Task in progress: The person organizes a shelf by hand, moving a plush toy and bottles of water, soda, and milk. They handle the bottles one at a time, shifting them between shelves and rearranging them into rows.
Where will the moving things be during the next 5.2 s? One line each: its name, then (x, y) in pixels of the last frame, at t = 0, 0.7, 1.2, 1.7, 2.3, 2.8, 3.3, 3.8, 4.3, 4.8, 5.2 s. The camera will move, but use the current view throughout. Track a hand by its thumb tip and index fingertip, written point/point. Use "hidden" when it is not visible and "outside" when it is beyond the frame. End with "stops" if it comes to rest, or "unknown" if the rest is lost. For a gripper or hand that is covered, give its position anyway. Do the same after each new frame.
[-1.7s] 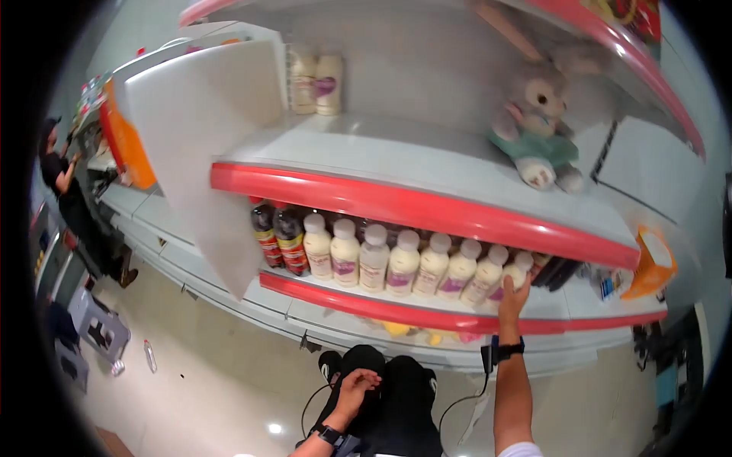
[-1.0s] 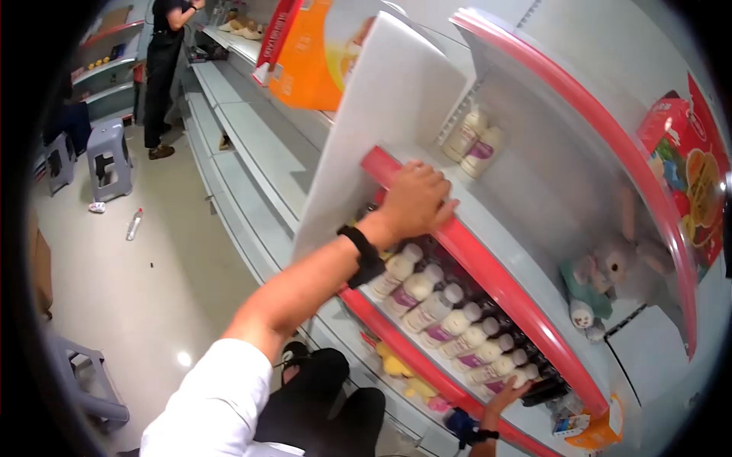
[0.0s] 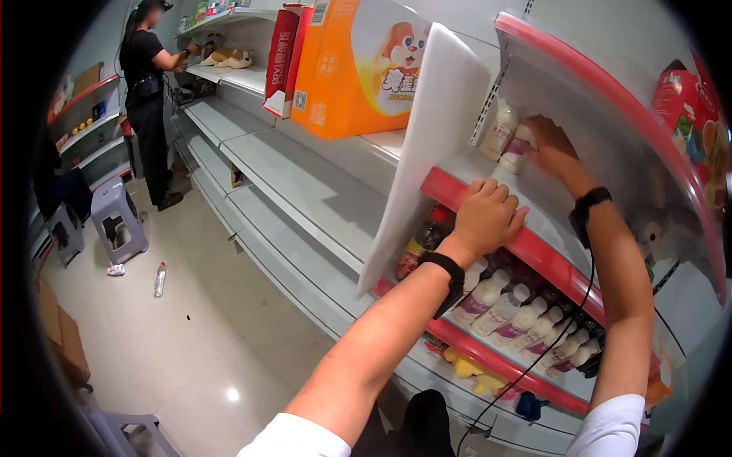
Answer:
pair of white milk bottles with purple labels: (509, 139) (508, 142) (513, 143) (538, 171) (640, 342) (600, 418) (596, 386) (595, 373) (596, 371) (596, 369) (590, 370)
left hand: (523, 209)/(510, 209) (519, 212)/(509, 209) (517, 213)/(509, 210) (518, 209)/(511, 205) (518, 207)/(508, 200) (515, 202)/(504, 194) (503, 191)/(494, 176) (498, 184)/(489, 178) (486, 175)/(477, 168) (500, 191)/(493, 183) (510, 198)/(503, 195)
right hand: (522, 144)/(525, 123) (497, 110)/(509, 90) (512, 110)/(518, 101) (533, 137)/(543, 124) (656, 294)/(674, 281) (607, 398)/(618, 395) (605, 368)/(613, 365) (600, 351)/(602, 346) (612, 344)/(613, 344) (614, 354)/(617, 346) (609, 353)/(612, 346)

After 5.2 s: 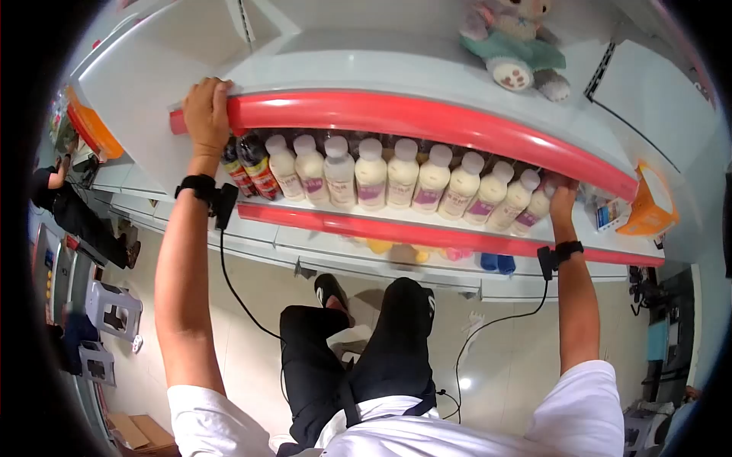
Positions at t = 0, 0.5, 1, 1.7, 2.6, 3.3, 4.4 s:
plush rabbit in a green dress: (515, 40) (515, 40) (515, 40) (515, 40) (525, 40) (500, 39) (297, 15)
left hand: (222, 84)/(227, 84) (225, 87)/(226, 89) (227, 89)/(229, 88) (224, 83)/(224, 86) (284, 76)/(269, 78) unknown
right hand: (554, 176)/(555, 165) (564, 190)/(554, 187) (376, 344)/(386, 323) (440, 320)/(442, 286) (529, 7)/(563, 4) outside outside

